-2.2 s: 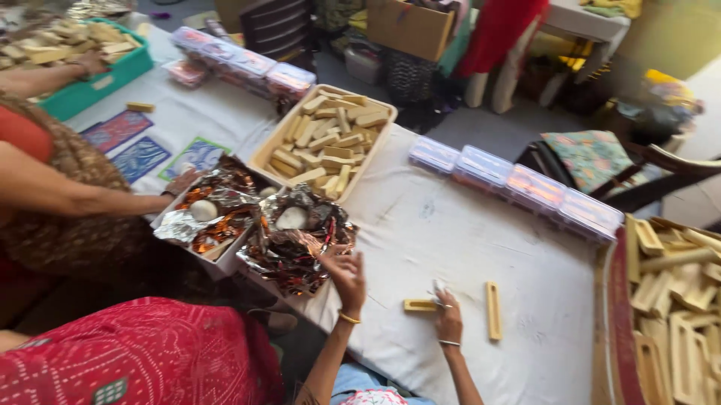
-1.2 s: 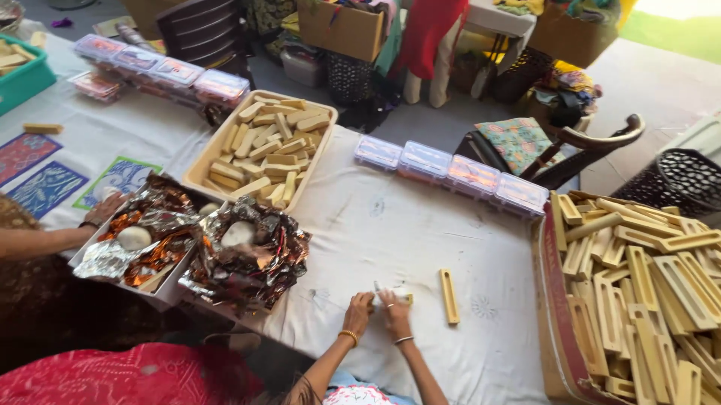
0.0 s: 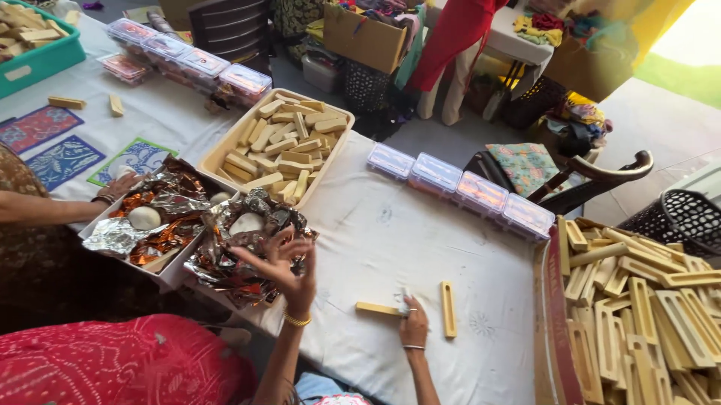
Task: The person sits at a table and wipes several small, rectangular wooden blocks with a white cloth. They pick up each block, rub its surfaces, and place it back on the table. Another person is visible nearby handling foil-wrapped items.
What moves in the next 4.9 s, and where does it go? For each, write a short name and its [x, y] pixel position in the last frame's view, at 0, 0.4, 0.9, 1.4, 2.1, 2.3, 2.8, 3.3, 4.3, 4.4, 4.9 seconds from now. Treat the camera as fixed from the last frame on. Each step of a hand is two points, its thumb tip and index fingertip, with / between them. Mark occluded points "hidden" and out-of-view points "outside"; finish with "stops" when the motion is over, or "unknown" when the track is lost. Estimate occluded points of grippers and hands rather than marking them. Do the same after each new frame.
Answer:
slotted wooden block: [381, 308] [378, 310] [370, 311] [393, 312] [377, 302] [400, 309] [381, 315] [375, 315] [383, 310] stops
white wiping cloth: [404, 301] [390, 312] [386, 312] [361, 305] [404, 303] [379, 306] [402, 307] [395, 307] [402, 316] [406, 301] [397, 304]
left hand: [310, 243]/[239, 245] [336, 266]/[293, 231] [362, 290]/[343, 254] [416, 310]/[430, 285] [372, 295]/[377, 292] [375, 294]/[380, 295] [368, 317]/[367, 312] [377, 312]/[378, 286] [369, 309]/[370, 299] [371, 310]/[368, 297] [385, 279]/[369, 237]
right hand: [407, 313]/[405, 295] [396, 325]/[389, 306] [374, 325]/[381, 308] [371, 324]/[375, 299] [406, 312]/[403, 301] [374, 322]/[383, 293] [400, 316]/[402, 301] [392, 316]/[394, 302] [386, 314]/[385, 296] [399, 309]/[400, 295] [392, 311]/[391, 295]

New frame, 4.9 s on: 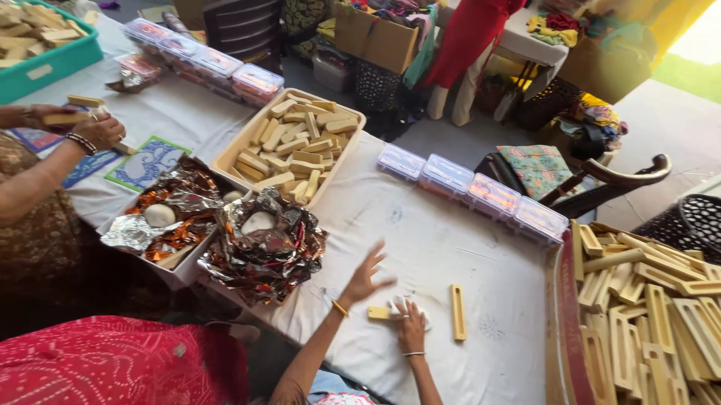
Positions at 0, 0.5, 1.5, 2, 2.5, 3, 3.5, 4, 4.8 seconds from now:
slotted wooden block: [391, 314] [393, 323] [398, 326] [399, 325] [391, 326] [394, 335] [388, 333] [396, 327] [401, 322]
white wiping cloth: [407, 311] [405, 323] [395, 317] [396, 316] [410, 330] [388, 336] [408, 329] [411, 338] [418, 343]
left hand: [395, 284]/[381, 242] [348, 214]/[317, 187] [397, 314]/[386, 313] [407, 320]/[391, 318] [386, 321]/[376, 325] [385, 316]/[385, 334] [390, 322]/[391, 336] [383, 312]/[393, 329] [397, 322]/[399, 320]
right hand: [401, 317]/[400, 301] [391, 324]/[393, 306] [387, 319]/[386, 300] [394, 327]/[398, 307] [404, 332]/[405, 318] [373, 335]/[380, 314] [408, 327]/[413, 312] [424, 313]/[421, 314] [431, 310]/[422, 314]

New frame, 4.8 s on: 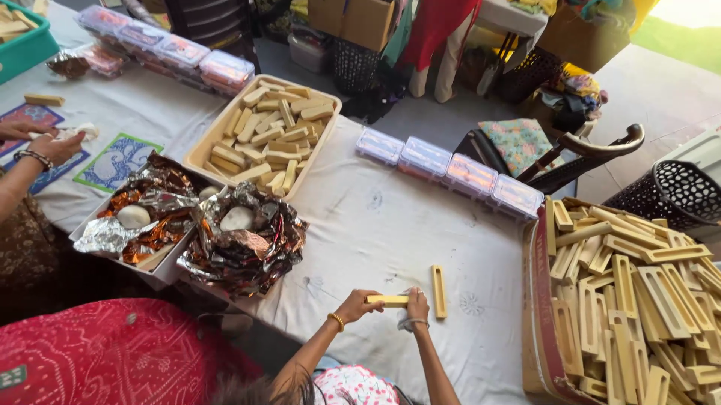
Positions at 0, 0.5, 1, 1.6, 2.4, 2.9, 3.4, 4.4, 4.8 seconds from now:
slotted wooden block: [389, 300] [392, 296] [398, 296] [369, 276] [385, 302] [384, 303] [383, 293] [395, 302] [377, 309]
white wiping cloth: [407, 318] [407, 316] [408, 322] [397, 296] [398, 304] [395, 300] [400, 279] [410, 296] [391, 296]
left hand: [385, 302]/[386, 299] [387, 295]/[389, 292] [395, 292]/[393, 288] [374, 288]/[371, 290] [386, 302]/[390, 316] [382, 300]/[388, 317] [387, 299]/[384, 305] [391, 310]/[383, 302] [382, 300]/[382, 317]
right hand: [417, 286]/[409, 291] [423, 281]/[414, 284] [424, 287]/[411, 293] [396, 291]/[395, 278] [404, 267]/[400, 280] [403, 270]/[396, 279] [411, 276]/[405, 268] [420, 275]/[413, 287] [418, 272]/[401, 279]

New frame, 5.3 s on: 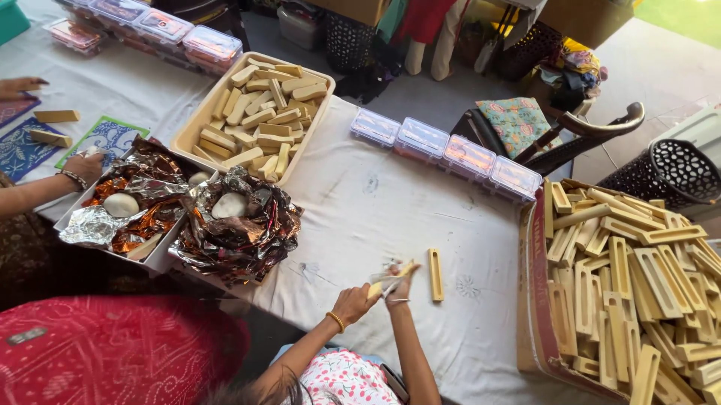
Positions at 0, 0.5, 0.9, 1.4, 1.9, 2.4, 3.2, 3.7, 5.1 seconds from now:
slotted wooden block: [392, 280] [396, 276] [394, 291] [395, 292] [393, 278] [374, 276] [375, 273] [381, 266] [378, 273]
white wiping cloth: [388, 280] [386, 282] [407, 286] [410, 284] [399, 277] [379, 271] [382, 275] [383, 275] [381, 283]
left hand: [380, 294]/[367, 293] [385, 296]/[372, 295] [387, 302]/[373, 301] [386, 303]/[370, 310] [360, 271]/[342, 238] [339, 247]/[326, 203] [358, 271]/[363, 264] [353, 265]/[358, 257] [353, 274]/[358, 269]
right hand: [421, 266]/[400, 263] [401, 258]/[398, 261] [425, 262]/[422, 275] [430, 263]/[422, 273] [384, 288]/[402, 280] [371, 287]/[382, 251] [358, 278]/[360, 266] [357, 264]/[360, 263] [355, 271]/[361, 275]

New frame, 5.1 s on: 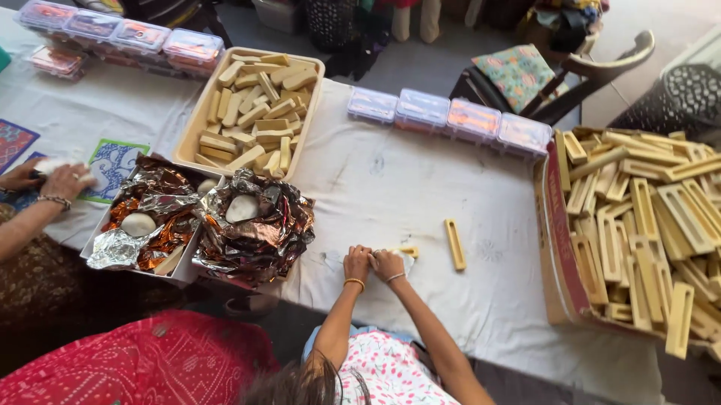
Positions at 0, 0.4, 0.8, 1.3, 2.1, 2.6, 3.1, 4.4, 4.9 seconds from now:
slotted wooden block: [394, 252] [387, 255] [394, 250] [377, 247] [382, 251] [385, 247] [383, 248] [382, 240] [380, 241]
white wiping cloth: [399, 262] [407, 263] [389, 254] [392, 238] [374, 249] [380, 248] [392, 245] [380, 240] [392, 230]
left hand: [370, 256]/[373, 251] [369, 259]/[371, 249] [368, 255]/[367, 248] [371, 254]/[364, 243] [359, 254]/[356, 246] [363, 251]/[361, 246] [364, 252]/[360, 246] [358, 247]/[357, 239] [359, 249]/[359, 243]
right hand: [371, 254]/[378, 257] [380, 251]/[390, 254] [375, 258]/[379, 255] [395, 234]/[395, 231] [362, 248]/[361, 249] [367, 249]/[367, 248] [375, 246]/[372, 239] [352, 262]/[371, 231] [391, 242]/[385, 227]

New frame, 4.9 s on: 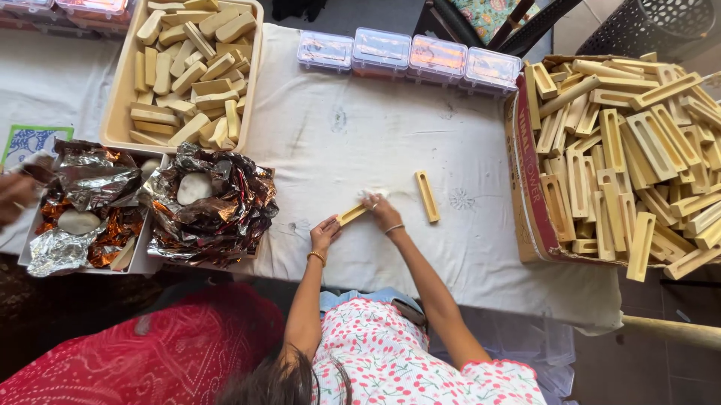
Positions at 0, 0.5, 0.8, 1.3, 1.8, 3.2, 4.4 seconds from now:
slotted wooden block: [359, 210] [363, 213] [359, 210] [365, 215] [366, 211] [368, 214] [349, 179]
white wiping cloth: [371, 198] [365, 207] [356, 209] [346, 218] [360, 209] [351, 216] [363, 200]
left hand: [338, 222]/[337, 215] [339, 222]/[339, 215] [332, 218]/[336, 212] [342, 221]/[341, 211] [346, 224]/[343, 213] [347, 226]/[344, 213] [355, 200]/[353, 197]
right hand: [371, 211]/[364, 195] [333, 231]/[351, 200] [349, 226]/[343, 208] [336, 239]/[331, 222] [347, 226]/[347, 205] [342, 233]/[339, 216] [372, 193]/[365, 192]

